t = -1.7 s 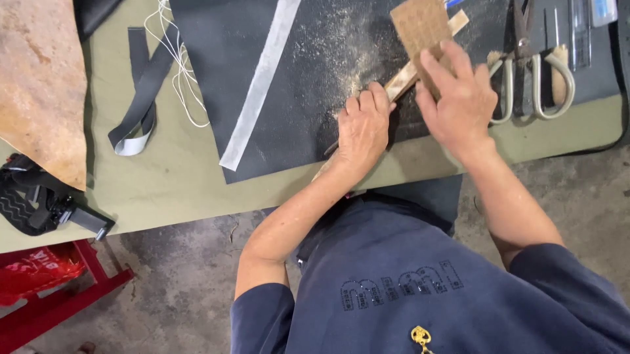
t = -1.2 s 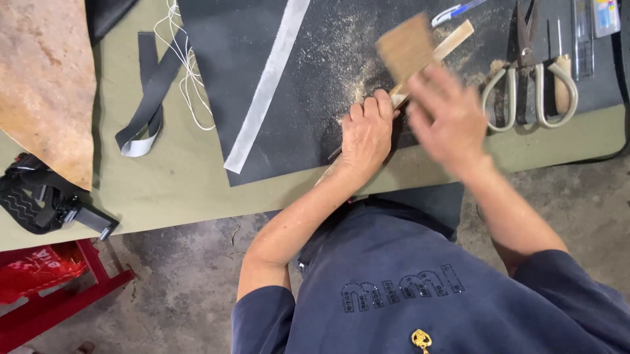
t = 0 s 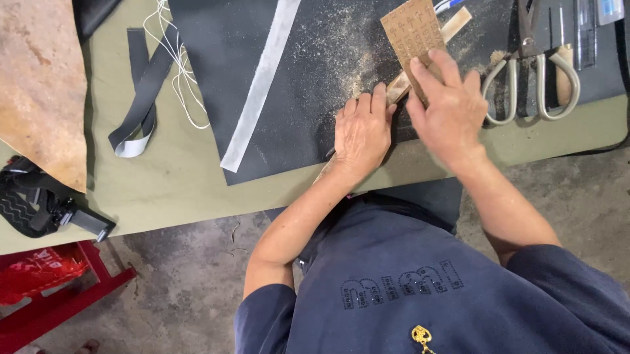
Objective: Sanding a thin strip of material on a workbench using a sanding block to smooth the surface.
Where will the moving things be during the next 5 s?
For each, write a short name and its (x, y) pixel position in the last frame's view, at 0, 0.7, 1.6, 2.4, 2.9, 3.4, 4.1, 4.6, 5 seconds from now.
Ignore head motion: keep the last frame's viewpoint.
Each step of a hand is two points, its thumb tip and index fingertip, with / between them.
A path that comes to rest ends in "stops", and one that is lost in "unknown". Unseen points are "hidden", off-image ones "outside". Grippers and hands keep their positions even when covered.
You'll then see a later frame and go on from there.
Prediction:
sandpaper sheet with tan backing: (417, 45) (412, 52) (404, 67) (414, 62) (431, 34) (424, 44) (436, 28) (401, 62) (411, 47)
right hand: (414, 88)/(413, 65) (408, 99)/(407, 72) (404, 114)/(401, 93) (417, 108)/(414, 80) (424, 78)/(430, 46) (419, 95)/(420, 70) (428, 68)/(433, 42) (398, 108)/(404, 79) (405, 99)/(416, 63)

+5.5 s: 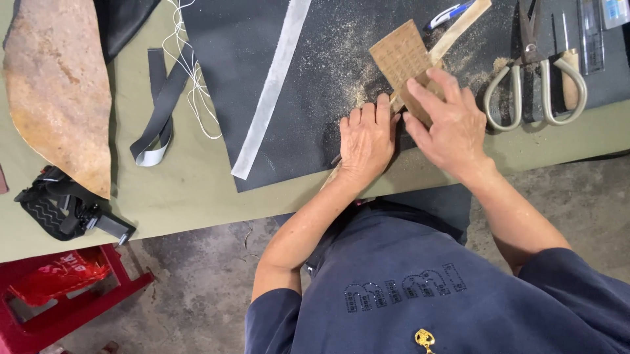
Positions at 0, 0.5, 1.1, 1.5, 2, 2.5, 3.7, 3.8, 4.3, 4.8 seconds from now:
sandpaper sheet with tan backing: (407, 68) (414, 62) (427, 43) (428, 50) (432, 46) (404, 67) (417, 54) (422, 47) (402, 78) (423, 52)
left hand: (400, 118)/(381, 94) (397, 115)/(381, 95) (397, 116)/(382, 97) (398, 115)/(382, 95) (400, 117)/(380, 95) (400, 118)/(381, 95) (401, 117)/(380, 95) (401, 117)/(380, 96) (394, 124)/(376, 100) (388, 125)/(373, 102)
right hand: (410, 114)/(412, 89) (415, 105)/(415, 81) (421, 86)/(431, 58) (422, 98)/(430, 67) (426, 89)/(433, 65) (405, 111)/(406, 89) (420, 97)/(422, 75) (422, 93)/(425, 69) (408, 122)/(407, 94) (422, 98)/(428, 66)

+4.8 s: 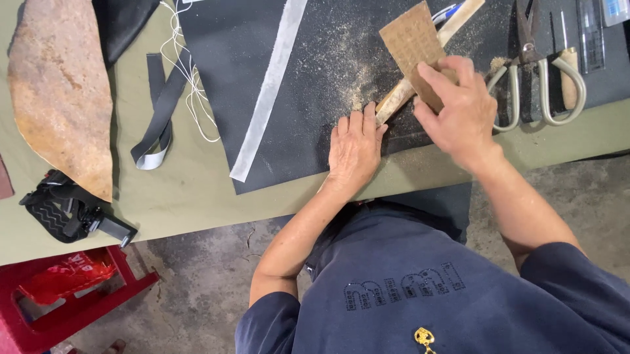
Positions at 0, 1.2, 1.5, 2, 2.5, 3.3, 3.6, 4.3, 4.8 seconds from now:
sandpaper sheet with tan backing: (417, 53) (429, 42) (404, 67) (412, 61) (399, 72) (393, 69) (414, 53) (420, 48) (441, 43)
right hand: (417, 100)/(423, 67) (425, 86)/(427, 60) (408, 108)/(406, 85) (410, 110)/(414, 79) (402, 120)/(401, 92) (394, 118)/(396, 86) (414, 100)/(417, 72) (420, 94)/(427, 61) (429, 85)/(444, 53)

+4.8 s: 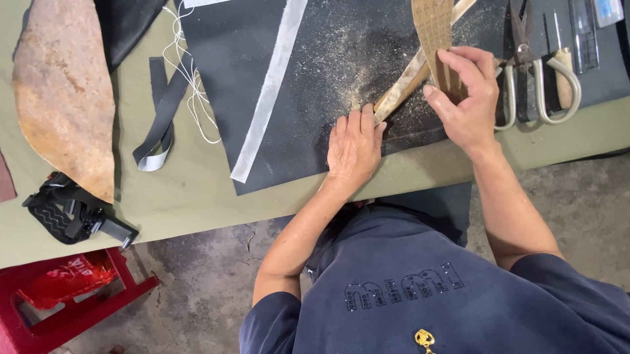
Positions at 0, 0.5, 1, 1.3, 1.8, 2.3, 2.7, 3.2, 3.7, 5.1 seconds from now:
sandpaper sheet with tan backing: (437, 43) (433, 46) (388, 67) (397, 73) (413, 72) (425, 77) (416, 83) (478, 82) (469, 45) (418, 59)
thin beige leather strip: (393, 96) (390, 98) (385, 96) (385, 98) (382, 99) (373, 154) (337, 141) (376, 69) (422, 71) (408, 77)
left hand: (383, 123)/(367, 105) (382, 125)/(367, 108) (381, 126)/(368, 129) (384, 132)/(370, 134) (377, 130)/(367, 134) (368, 138)/(390, 116) (352, 94)/(356, 95) (366, 83)/(377, 93) (402, 105)/(409, 90) (379, 145)/(381, 129)
right hand: (426, 84)/(440, 53) (422, 86)/(435, 56) (403, 124)/(410, 67) (416, 125)/(401, 80) (431, 110)/(404, 78) (459, 107)/(405, 84) (427, 112)/(399, 93) (488, 114)/(465, 86) (458, 100)/(465, 57) (410, 109)/(424, 69)

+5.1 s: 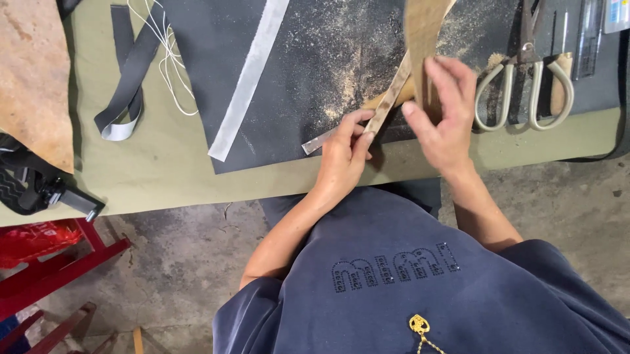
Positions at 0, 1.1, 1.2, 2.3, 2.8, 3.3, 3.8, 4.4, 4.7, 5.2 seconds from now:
sandpaper sheet with tan backing: (423, 47) (403, 65) (395, 79) (397, 69) (404, 58) (393, 65) (441, 90) (390, 76) (408, 71) (427, 77)
thin beige leather strip: (408, 63) (430, 56) (428, 60) (429, 57) (423, 56) (425, 56) (418, 60) (431, 69) (437, 61) (445, 66)
left hand: (369, 134)/(374, 117) (371, 128)/(364, 117) (372, 127)/(364, 117) (368, 124)/(362, 120) (363, 125)/(357, 126) (368, 124)/(361, 120) (358, 124)/(351, 118) (377, 110)/(366, 119) (375, 110)/(367, 118) (369, 115)/(362, 125)
right hand: (407, 101)/(428, 58) (403, 113)/(401, 91) (401, 122)/(396, 102) (398, 120)/(394, 99) (411, 98)/(402, 82) (398, 115)/(391, 102) (443, 118)/(435, 109) (402, 118)/(395, 99) (412, 120)/(410, 99) (423, 120)/(427, 96)

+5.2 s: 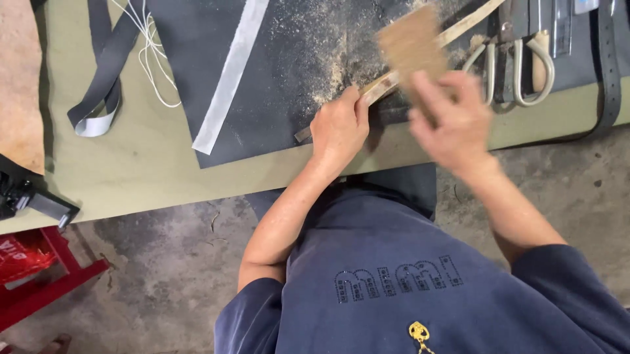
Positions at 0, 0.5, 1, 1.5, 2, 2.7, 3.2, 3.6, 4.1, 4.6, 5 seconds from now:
sandpaper sheet with tan backing: (416, 57) (366, 73) (414, 38) (423, 34) (388, 44) (476, 20) (383, 33) (327, 73) (311, 77) (325, 56) (341, 47)
thin beige leather strip: (433, 45) (427, 48) (426, 55) (435, 56) (388, 56) (429, 39) (384, 49) (372, 46) (360, 48) (359, 48) (376, 47)
wooden-handled chisel: (367, 100) (367, 100) (367, 100) (367, 100) (395, 73) (391, 67) (320, 87) (309, 94) stops
left hand: (361, 100)/(353, 111) (360, 111)/(348, 130) (348, 120)/(341, 137) (333, 127)/(332, 144) (307, 138)/(302, 157) (349, 107)/(339, 118) (300, 115)/(293, 117) (319, 106)/(312, 114) (307, 107)/(311, 122) (298, 120)/(309, 133) (299, 123)/(312, 134)
right hand: (414, 102)/(417, 76) (376, 115)/(369, 91) (418, 82)/(411, 56) (418, 83)/(418, 53) (384, 92)/(388, 67) (452, 55)/(485, 8) (375, 88)/(395, 36) (337, 121)/(335, 81) (330, 119)/(322, 85) (348, 95)/(332, 75) (357, 89)/(349, 66)

